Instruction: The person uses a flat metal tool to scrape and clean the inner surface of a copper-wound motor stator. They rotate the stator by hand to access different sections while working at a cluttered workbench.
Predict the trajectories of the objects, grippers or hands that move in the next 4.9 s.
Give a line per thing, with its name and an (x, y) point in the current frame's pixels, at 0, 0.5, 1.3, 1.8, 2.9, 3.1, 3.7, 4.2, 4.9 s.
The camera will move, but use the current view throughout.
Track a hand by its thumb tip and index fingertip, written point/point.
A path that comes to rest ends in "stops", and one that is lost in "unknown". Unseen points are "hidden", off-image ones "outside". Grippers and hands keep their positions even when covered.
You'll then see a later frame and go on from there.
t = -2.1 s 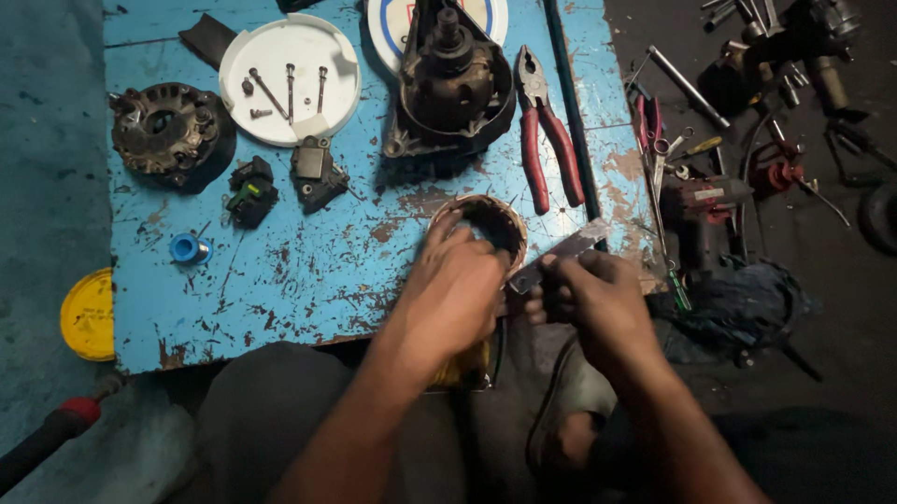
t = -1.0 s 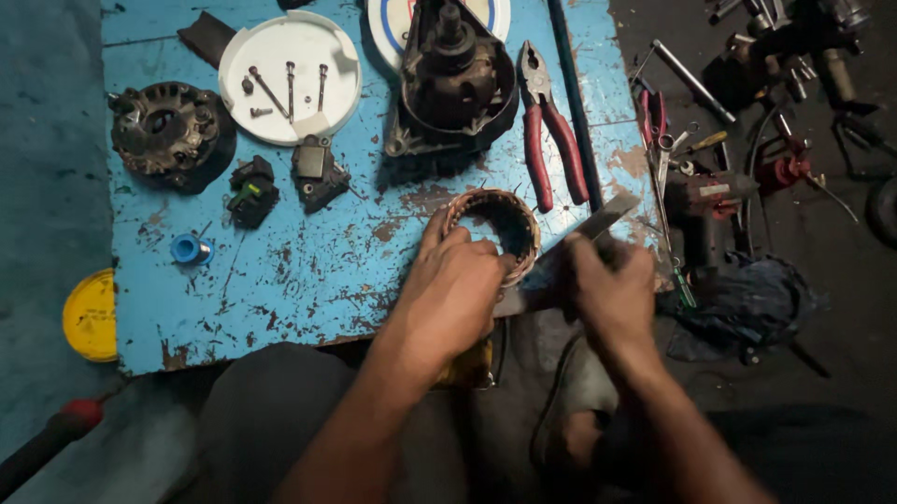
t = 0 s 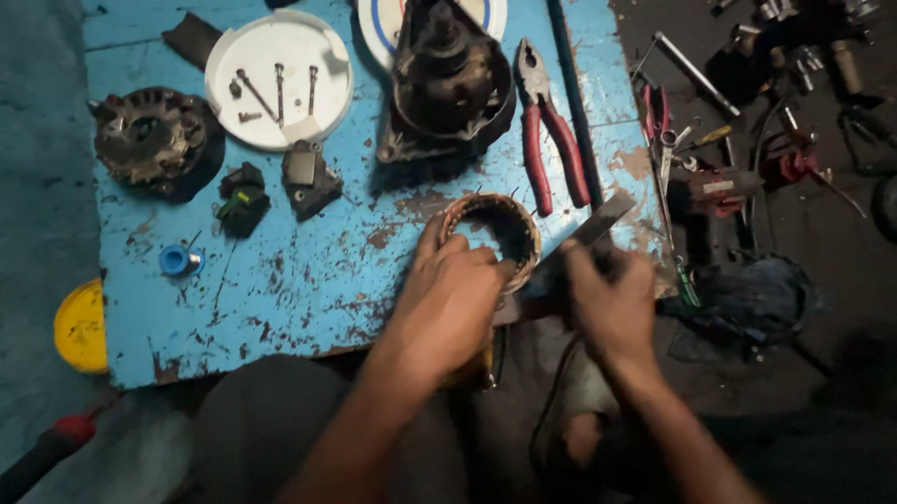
copper-wound stator ring: (489, 242) (488, 248) (489, 245) (490, 242) (505, 234) (502, 233) (505, 240) (504, 250) (511, 258)
flat metal scraper blade: (580, 239) (569, 250) (577, 242) (581, 244) (630, 226) (714, 246) (582, 269) (566, 269) (583, 255)
left hand: (482, 310)/(505, 279) (476, 300)/(508, 277) (481, 302)/(506, 279) (482, 302)/(508, 277) (535, 294)/(518, 265) (535, 291)/(518, 266) (553, 288)/(530, 244) (554, 289)/(540, 227) (544, 310)/(537, 273)
right hand: (575, 237)/(580, 249) (563, 251)/(559, 257) (565, 246)/(564, 245) (564, 258)/(571, 245) (625, 227)/(641, 187) (726, 231)/(719, 188) (582, 245)/(584, 248) (570, 241)/(580, 240) (581, 223)/(590, 225)

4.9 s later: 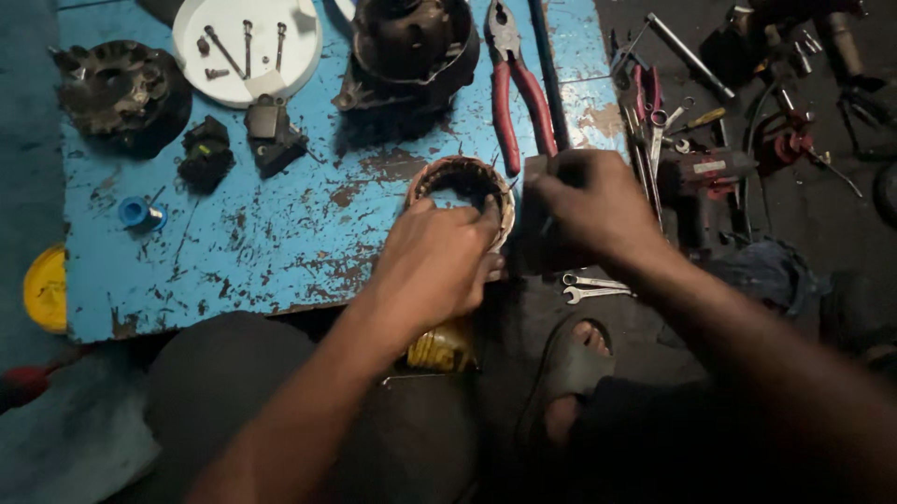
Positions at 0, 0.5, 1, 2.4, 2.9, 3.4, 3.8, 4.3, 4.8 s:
flat metal scraper blade: (534, 210) (521, 225) (527, 266) (523, 211) (521, 206) (523, 213) (520, 209) (521, 211) (570, 233)
left hand: (491, 261)/(486, 224) (493, 262)/(490, 229) (499, 263)/(479, 249) (497, 261)/(488, 226) (500, 258)/(486, 233) (495, 260)/(486, 241) (497, 264)/(481, 244) (496, 266)/(482, 243) (486, 259)/(474, 245)
right hand: (529, 175)/(542, 182) (520, 192)/(531, 203) (527, 232)/(537, 234) (516, 177)/(536, 179) (514, 175)/(533, 182) (520, 192)/(534, 187) (517, 183)/(527, 173) (519, 180)/(532, 172) (561, 204)/(570, 200)

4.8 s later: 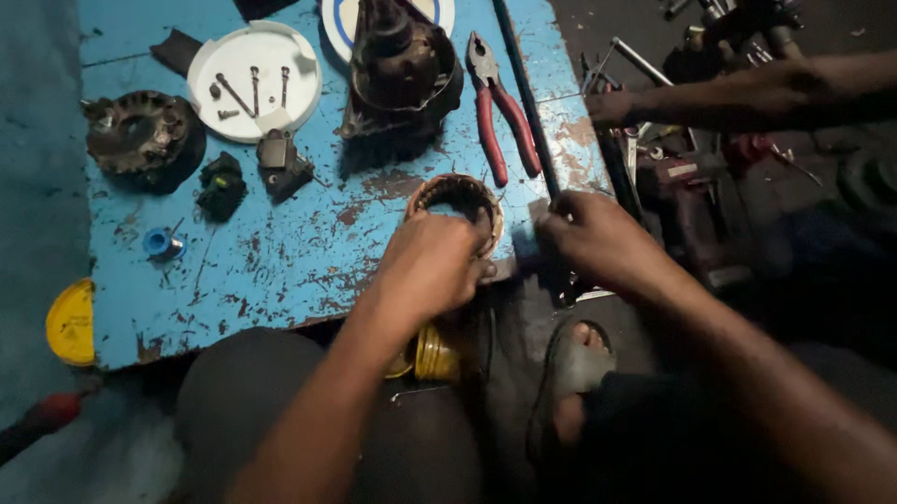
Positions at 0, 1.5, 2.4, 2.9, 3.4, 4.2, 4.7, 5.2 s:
flat metal scraper blade: (547, 245) (506, 222) (497, 235) (507, 247) (497, 238) (509, 243) stops
left hand: (473, 271)/(462, 259) (480, 261)/(475, 207) (461, 273)/(465, 223) (459, 262)/(476, 216) (451, 272)/(462, 242) (459, 265)/(475, 215) (462, 268)/(473, 236) (475, 275)/(473, 212)
right hand: (535, 219)/(546, 216) (504, 256)/(518, 215) (494, 270)/(508, 215) (504, 300)/(523, 223) (497, 272)/(510, 199) (512, 269)/(516, 247) (518, 250)/(514, 272) (504, 236)/(510, 254)

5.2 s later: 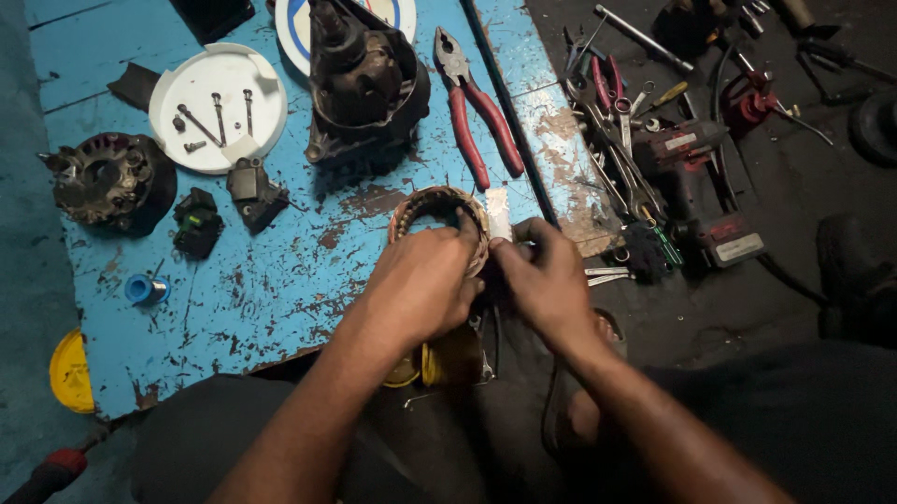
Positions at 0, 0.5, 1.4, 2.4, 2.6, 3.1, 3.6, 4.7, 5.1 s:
flat metal scraper blade: (502, 244) (502, 238) (486, 252) (484, 253) (489, 256) (493, 250) (485, 259) (483, 266) (487, 261)
left hand: (473, 288)/(463, 220) (453, 289)/(461, 253) (415, 196)/(393, 165) (422, 189)/(416, 172) stops
right hand: (500, 240)/(509, 256) (502, 224)/(509, 240) (488, 242)/(499, 269) (487, 242)/(486, 264) (498, 239)/(501, 260) (488, 247)/(495, 261) (480, 259)/(477, 287) (489, 253)/(490, 276) (487, 258)/(488, 287)

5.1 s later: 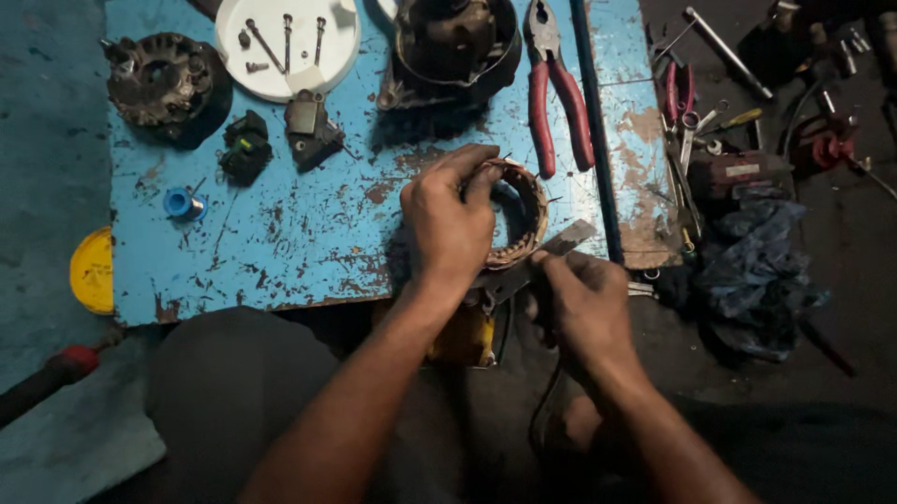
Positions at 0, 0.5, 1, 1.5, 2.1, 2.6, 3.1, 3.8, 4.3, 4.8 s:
flat metal scraper blade: (540, 260) (521, 272) (555, 262) (542, 255) (544, 252) (532, 261) (530, 266) (549, 257) (550, 250) (571, 234)
left hand: (491, 172)/(490, 151) (488, 171)/(491, 148) (481, 174)/(468, 142) (474, 182)/(481, 152) (472, 179)/(486, 145) (471, 180)/(486, 144) (475, 175)/(490, 141) (481, 178)/(477, 133) (470, 191)/(494, 146) (500, 187)/(509, 155)
right hand: (541, 258)/(534, 287) (540, 253)/(532, 275) (557, 253)/(552, 282) (538, 251)/(534, 281) (543, 248)/(537, 270) (548, 249)/(543, 266) (550, 241)/(548, 260) (550, 249)/(543, 280) (551, 241)/(545, 271) (567, 237)/(565, 234)

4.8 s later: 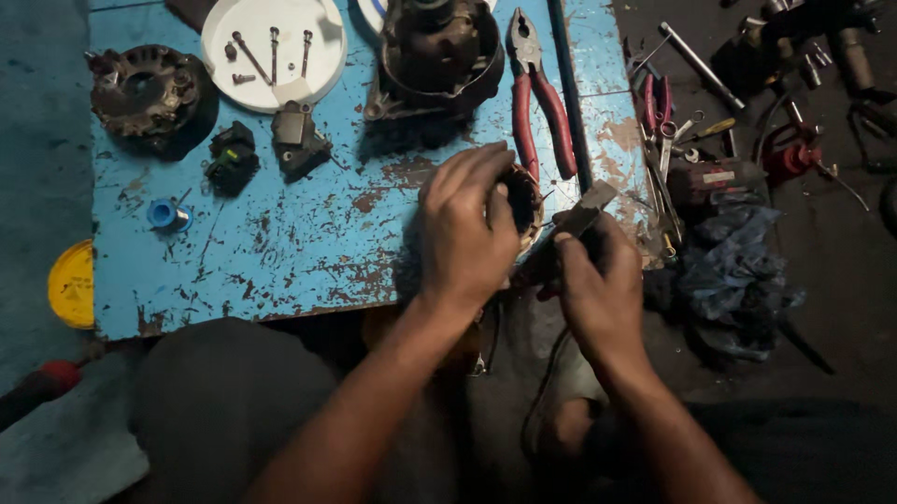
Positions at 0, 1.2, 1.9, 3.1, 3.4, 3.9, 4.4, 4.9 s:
copper-wound stator ring: (492, 213) (496, 210) (517, 249) (335, 192) (317, 181) (299, 177) (281, 174) (336, 175)
flat metal scraper blade: (566, 232) (596, 234) (652, 221) (472, 106) (446, 105) (421, 107) (391, 125) (441, 114)
left hand: (496, 187)/(505, 154) (486, 180)/(480, 144) (503, 200)/(538, 236) (226, 119)/(293, 142) (200, 110)/(267, 140) (170, 110)/(240, 133) (174, 112)/(254, 142) (251, 114)/(312, 123)
right hand: (563, 235)/(560, 233) (599, 230)/(596, 220) (647, 231)/(646, 219) (405, 141)/(429, 127) (393, 123)/(411, 122) (379, 117)/(380, 123) (349, 120)/(354, 142) (371, 140)/(384, 119)

